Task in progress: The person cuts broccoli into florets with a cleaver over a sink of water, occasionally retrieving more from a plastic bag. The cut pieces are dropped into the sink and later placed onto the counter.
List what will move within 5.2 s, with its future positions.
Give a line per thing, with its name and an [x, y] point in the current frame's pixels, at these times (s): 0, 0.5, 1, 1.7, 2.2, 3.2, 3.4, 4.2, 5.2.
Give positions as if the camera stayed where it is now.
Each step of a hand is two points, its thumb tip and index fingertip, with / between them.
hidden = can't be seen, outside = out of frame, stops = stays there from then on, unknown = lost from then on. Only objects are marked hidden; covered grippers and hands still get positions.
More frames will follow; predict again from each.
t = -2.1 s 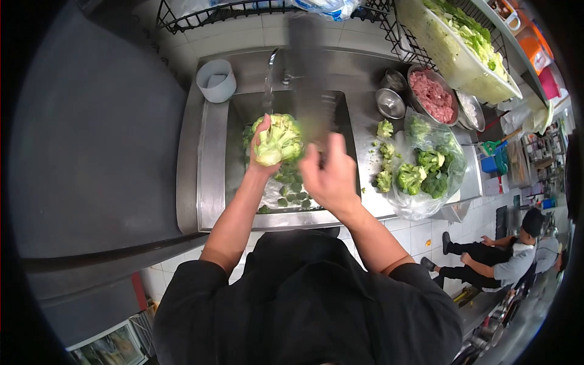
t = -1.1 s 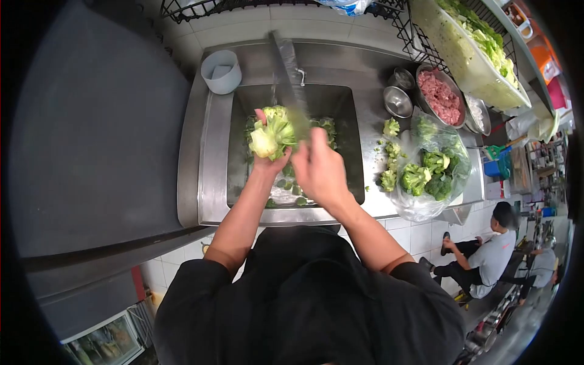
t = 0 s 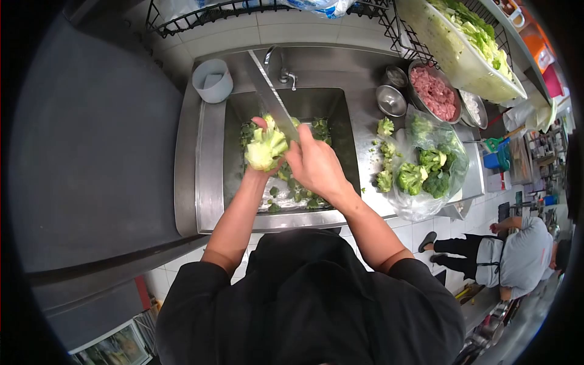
steel cleaver: [275, 99] [353, 156] [378, 154] [383, 138] [337, 139] [286, 107] [271, 121] [270, 109] [249, 163]
partly trimmed broccoli head: [267, 146] [277, 158] [373, 138] [373, 146] stops
broccoli chunk: hidden hidden hidden [361, 148] [334, 145] [257, 155] [258, 148] [270, 146] [279, 148]
left hand: [247, 121]/[279, 123] [274, 160]/[282, 161] [368, 137]/[367, 140] [359, 135]/[365, 136] [339, 156]/[334, 138] [257, 156]/[259, 138] [257, 153]/[249, 137] [277, 154]/[264, 135] [284, 168]/[278, 136]
right hand: [292, 151]/[298, 140] [358, 186]/[362, 181] [390, 191]/[391, 185] [390, 167]/[391, 160] [363, 170]/[366, 151] [301, 147]/[300, 130] [292, 159]/[293, 138] [286, 155]/[291, 135] [297, 172]/[294, 148]

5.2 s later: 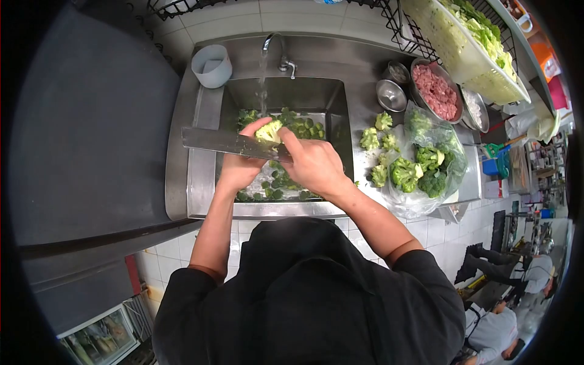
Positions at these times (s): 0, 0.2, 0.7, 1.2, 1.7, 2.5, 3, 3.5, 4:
steel cleaver: [237, 145] [240, 134] [247, 111] [244, 129] [347, 119] [445, 183] [374, 114] [308, 91] [310, 89]
broccoli chunk: [269, 132] [269, 141] [258, 142] [272, 141] hidden hidden hidden hidden hidden
large light green broccoli head: [406, 174] [406, 174] [406, 174] [406, 174] [406, 174] [406, 134] [306, 130] [287, 138] [282, 138]
left hand: [273, 153]/[269, 120] [278, 158]/[273, 129] [257, 137]/[257, 126] [279, 155]/[277, 127] [307, 160]/[302, 144] [395, 124]/[390, 94] [287, 132]/[298, 107] [273, 133]/[281, 111] [263, 133]/[271, 120]
right hand: [286, 157]/[283, 132] [280, 157]/[282, 134] [286, 152]/[286, 129] [283, 157]/[284, 133] [348, 160]/[354, 149] [426, 202]/[429, 196] [368, 161]/[377, 145] [319, 147]/[328, 132] [319, 143]/[329, 131]

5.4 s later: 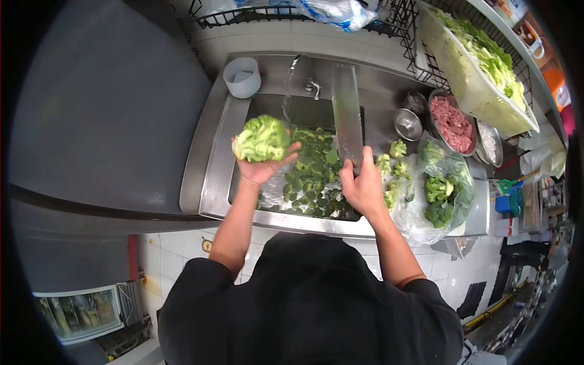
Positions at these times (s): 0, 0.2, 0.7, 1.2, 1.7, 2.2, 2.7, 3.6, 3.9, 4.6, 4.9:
steel cleaver: [347, 116] [314, 130] [331, 99] [338, 99] [333, 96] [345, 97] [333, 96] [293, 120] [335, 99] [291, 120] [319, 107]
large light green broccoli head: [262, 140] [265, 143] [291, 141] [291, 142] [272, 129] [283, 146] [284, 140] [293, 157] [293, 155] [291, 164] [286, 151]
left hand: [235, 136]/[276, 123] [242, 141]/[266, 126] [265, 131]/[289, 121] [262, 129]/[296, 116] [245, 95]/[299, 113] [259, 119]/[284, 123] [280, 132]/[293, 121] [293, 105]/[308, 130] [285, 104]/[311, 132] [296, 111]/[311, 134] [273, 120]/[301, 134]
right hand: [345, 163]/[353, 153] [323, 177]/[332, 166] [330, 157]/[339, 149] [332, 154]/[341, 146] [336, 163]/[345, 152] [316, 171]/[329, 158] [319, 162]/[331, 146] [315, 173]/[320, 164] [332, 172]/[342, 161] [316, 172]/[322, 159] [328, 163]/[338, 155]

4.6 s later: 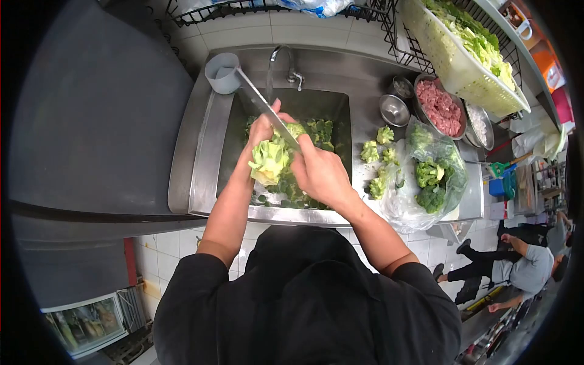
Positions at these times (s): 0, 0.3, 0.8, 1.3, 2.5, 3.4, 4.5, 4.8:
steel cleaver: [268, 109] [296, 95] [330, 127] [367, 151] [396, 153] [251, 152] [263, 114] [275, 109]
large light green broccoli head: [273, 155] [267, 142] [293, 129] [367, 144] [406, 165] stops
broccoli chunk: hidden hidden hidden hidden [372, 156] [280, 137] [273, 130] [268, 138]
left hand: [275, 101]/[291, 124] [253, 112]/[282, 125] [269, 121]/[295, 124] [343, 126]/[351, 138] [369, 144]/[375, 145] [277, 148]/[286, 134] [274, 141]/[275, 117] [270, 148]/[273, 128]
right hand: [297, 162]/[302, 147] [309, 151]/[318, 142] [341, 170]/[347, 163] [377, 189]/[380, 183] [393, 183]/[398, 174] [289, 160]/[291, 143] [275, 152]/[286, 132] [277, 150]/[293, 140]

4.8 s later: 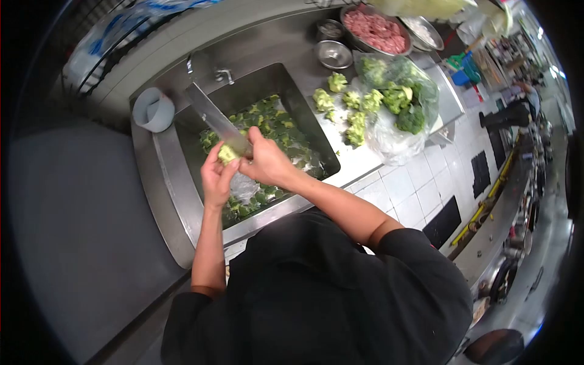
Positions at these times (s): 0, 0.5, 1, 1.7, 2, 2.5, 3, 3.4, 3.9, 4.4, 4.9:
steel cleaver: [219, 120] [337, 117] [407, 134] [447, 147] [424, 126] [329, 100] [266, 77] [229, 111] [250, 105] [272, 95] [278, 79]
large dark green broccoli head: [411, 120] [411, 120] [411, 120] [416, 120] [374, 94] [259, 126] [241, 152] [249, 153] [263, 165] [276, 163] [281, 170]
left hand: [236, 161]/[228, 139] [296, 138]/[296, 132] [313, 130]/[310, 124] [422, 129]/[421, 107] [381, 95]/[365, 76] [237, 142]/[254, 108] [210, 157]/[232, 133] [228, 150]/[244, 134] [233, 157]/[257, 139] [250, 155]/[261, 134] [268, 157]/[276, 135]
right hand: [244, 159]/[254, 140] [340, 147]/[344, 135] [408, 162]/[408, 156] [438, 167]/[438, 163] [425, 158]/[424, 148] [349, 155]/[349, 134] [287, 149]/[288, 125] [274, 158]/[270, 140] [289, 151]/[281, 151] [291, 150]/[290, 138] [284, 137]/[285, 135]

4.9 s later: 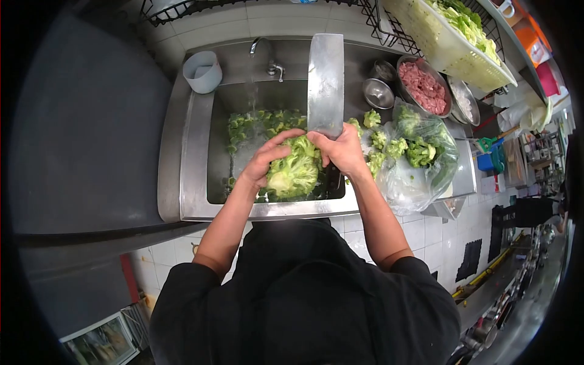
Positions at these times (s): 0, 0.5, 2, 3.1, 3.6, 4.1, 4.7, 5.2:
steel cleaver: [326, 87] [314, 95] [367, 150] [323, 80] [276, 92] [330, 73] [330, 97] [267, 121]
large dark green broccoli head: [294, 167] [288, 161] [272, 154] [267, 127] [266, 138] [273, 136] [245, 134] [264, 146]
left hand: [289, 147]/[303, 134] [280, 138]/[284, 130] [259, 140]/[275, 141] [235, 116]/[275, 105] [246, 112]/[275, 110] [244, 107]/[278, 115] [212, 121]/[260, 115] [251, 111]/[274, 120]
right hand: [310, 136]/[311, 136] [318, 138]/[320, 131] [360, 183]/[363, 179] [313, 135]/[317, 121] [288, 147]/[295, 136] [313, 135]/[322, 126] [319, 144]/[325, 136] [281, 162]/[286, 150]

